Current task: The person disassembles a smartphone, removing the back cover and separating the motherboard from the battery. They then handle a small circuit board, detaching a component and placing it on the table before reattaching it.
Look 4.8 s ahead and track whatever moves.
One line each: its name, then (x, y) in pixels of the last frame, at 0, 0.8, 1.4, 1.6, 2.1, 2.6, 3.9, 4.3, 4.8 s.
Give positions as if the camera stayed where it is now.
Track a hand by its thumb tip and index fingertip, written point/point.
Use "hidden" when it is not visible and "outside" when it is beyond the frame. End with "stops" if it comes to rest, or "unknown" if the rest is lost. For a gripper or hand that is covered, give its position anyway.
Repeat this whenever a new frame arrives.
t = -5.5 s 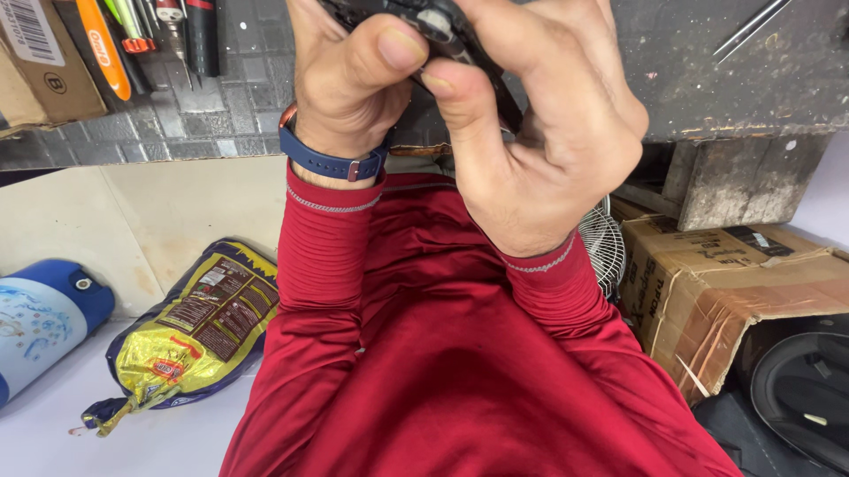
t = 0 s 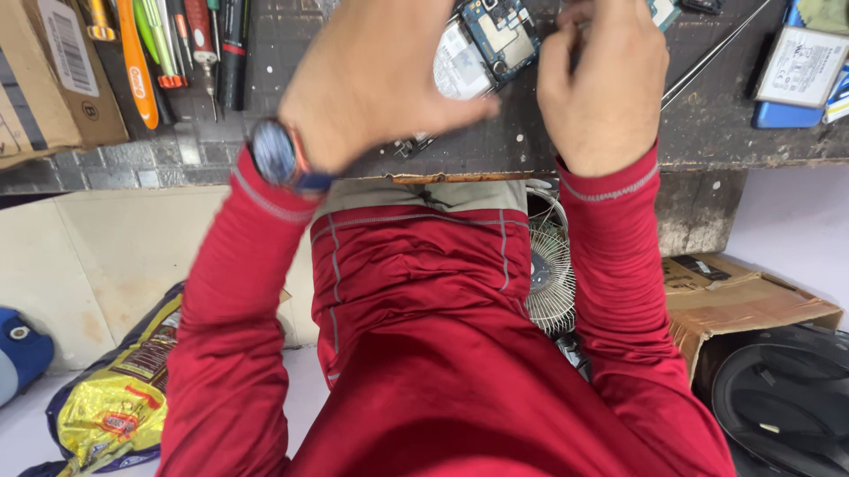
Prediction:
black smartphone body with battery: (458, 66) (518, 63) (537, 67) (546, 79) (548, 90) (602, 86) (597, 88) (542, 63) (484, 62)
blue motherboard: (501, 32) hidden hidden hidden hidden hidden (487, 59) (420, 65) (402, 86)
square silver-rimmed camera module: hidden hidden hidden hidden hidden hidden hidden (432, 10) (409, 25)
left hand: (478, 114)/(456, 3) (544, 67)/(501, 30) (395, 48)/(475, 2) (399, 34)/(491, 17) (428, 54)/(501, 29) (560, 78)/outside (464, 78)/(477, 7) (370, 105)/(423, 4) (354, 151)/(404, 8)
right hand: (570, 28)/(574, 7) (466, 142)/(528, 54) (562, 126)/(556, 43) (592, 130)/(564, 58) (585, 124)/(564, 65) (609, 138)/(617, 69) (598, 139)/(603, 89) (559, 69)/(571, 16) (448, 92)/(454, 9)

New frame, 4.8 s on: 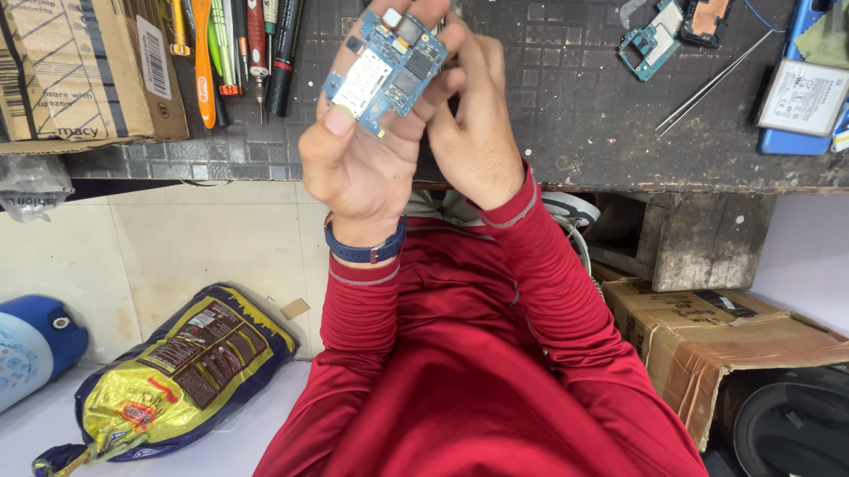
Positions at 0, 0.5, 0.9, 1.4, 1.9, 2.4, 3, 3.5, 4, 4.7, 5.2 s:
black smartphone body with battery: (465, 62) (409, 58) stops
blue motherboard: (386, 69) (471, 70) (498, 84) (499, 87) (491, 84) (475, 74) (506, 74) (516, 80) (519, 75) (518, 77) (495, 62)
square silver-rimmed camera module: (391, 19) hidden hidden hidden hidden (539, 66) hidden hidden hidden hidden (545, 57)
tiny black camera module: hidden hidden hidden hidden hidden hidden hidden hidden hidden (538, 55) (565, 42)
left hand: (340, 115)/(392, 9) (460, 101)/(460, 21) (489, 127)/(493, 40) (498, 126)/(497, 34) (496, 122)/(491, 32) (479, 84)/(482, 43) (511, 84)/(506, 66) (517, 95)/(510, 81) (515, 92)/(513, 69) (514, 96)/(513, 71) (495, 77)/(490, 53)
right hand: (442, 93)/(446, 19) (515, 57)/(529, 39) (521, 72)/(533, 60) (518, 76)/(526, 65) (509, 75)/(519, 63) (558, 64)/(562, 62) (543, 59)/(557, 51) (541, 68)/(552, 56) (546, 60)/(553, 49) (548, 60)/(549, 50) (575, 53)/(578, 52)

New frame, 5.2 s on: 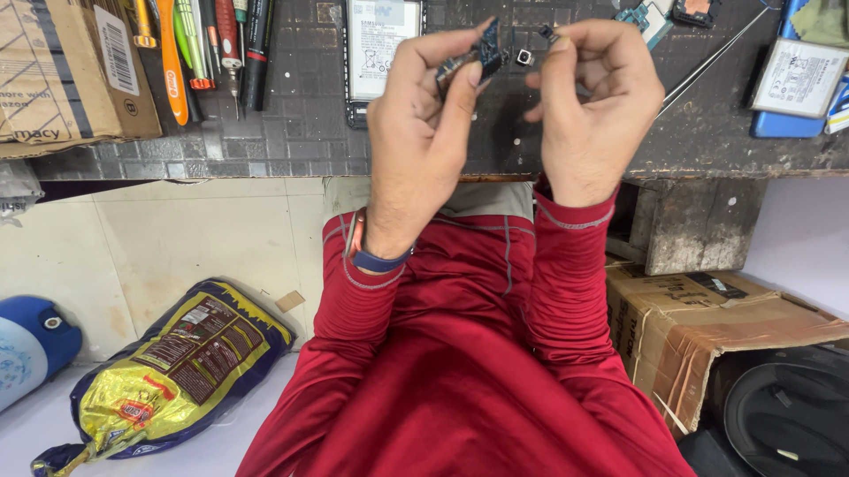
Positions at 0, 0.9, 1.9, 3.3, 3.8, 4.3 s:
blue motherboard: (474, 57) (493, 65) (475, 82) (499, 74) (454, 75) (488, 74)
left hand: (474, 72)/(468, 47) (472, 67)/(464, 12) (455, 84)/(485, 34) (492, 101)/(477, 20) (415, 65)/(485, 24) (469, 109)/(512, 38)
right hand: (558, 45)/(561, 43) (521, 95)/(533, 70) (499, 83)/(504, 69) (509, 78)/(516, 75) (568, 71)/(575, 68) (509, 95)/(520, 84)

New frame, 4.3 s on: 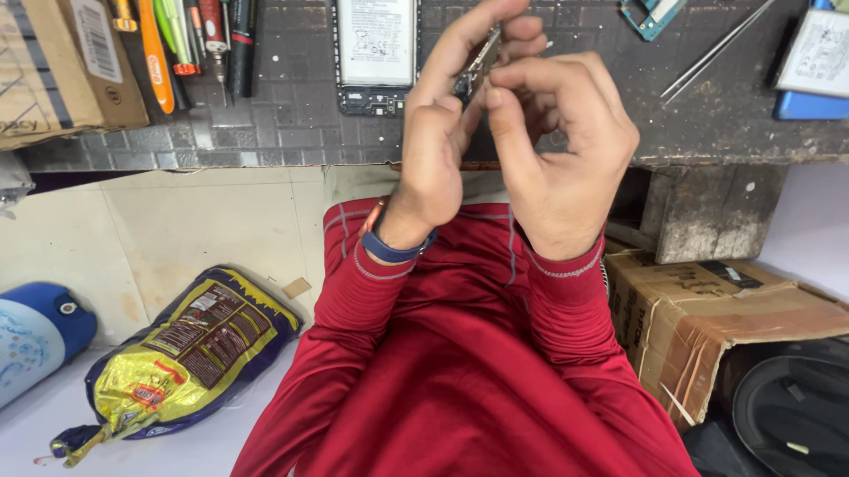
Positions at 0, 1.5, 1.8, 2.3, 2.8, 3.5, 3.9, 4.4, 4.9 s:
blue motherboard: (478, 62) (441, 65) (445, 67) (454, 72) (462, 78) (445, 70) (445, 67) (516, 52) (546, 90)
left hand: (456, 101)/(504, 22) (401, 77)/(465, 12) (402, 75)/(466, 11) (418, 91)/(473, 21) (427, 99)/(488, 23) (401, 69)/(466, 17) (375, 39)/(469, 10) (499, 51)/(507, 38) (510, 66)/(544, 49)
right hand: (500, 86)/(510, 74) (591, 70)/(594, 61) (580, 50)/(586, 45) (458, 98)/(462, 89) (463, 99)/(478, 98) (547, 72)/(559, 72) (584, 55)/(590, 48) (590, 71)/(614, 45) (542, 129)/(616, 42)

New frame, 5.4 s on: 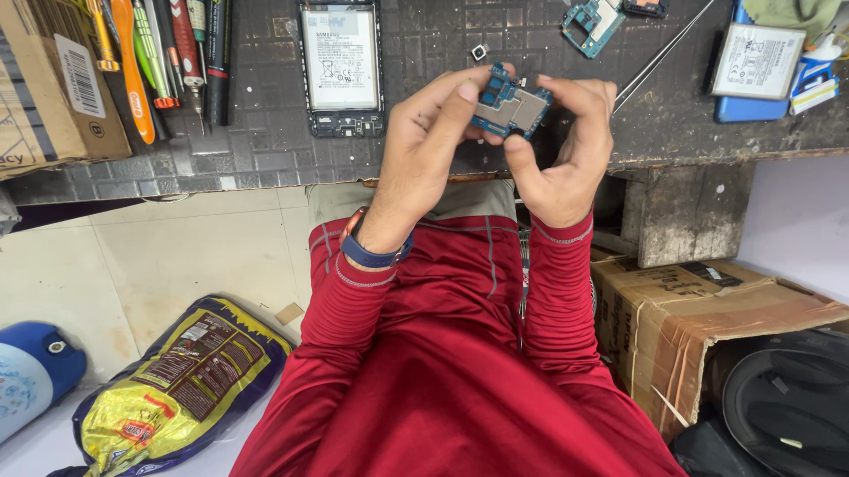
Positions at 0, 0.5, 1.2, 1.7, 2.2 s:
black smartphone body with battery: (342, 60) (342, 60) (342, 60) (342, 60) (312, 41)
blue motherboard: (511, 105) (517, 109) (491, 102) outside hidden
left hand: (468, 89)/(497, 68) (482, 101)/(479, 63) (429, 66)/(425, 37) (369, 67)/outside (354, 63)/outside
right hand: (508, 135)/(545, 84) (518, 137)/(553, 92) (499, 135)/(534, 77) (657, 12)/outside (592, 42)/outside

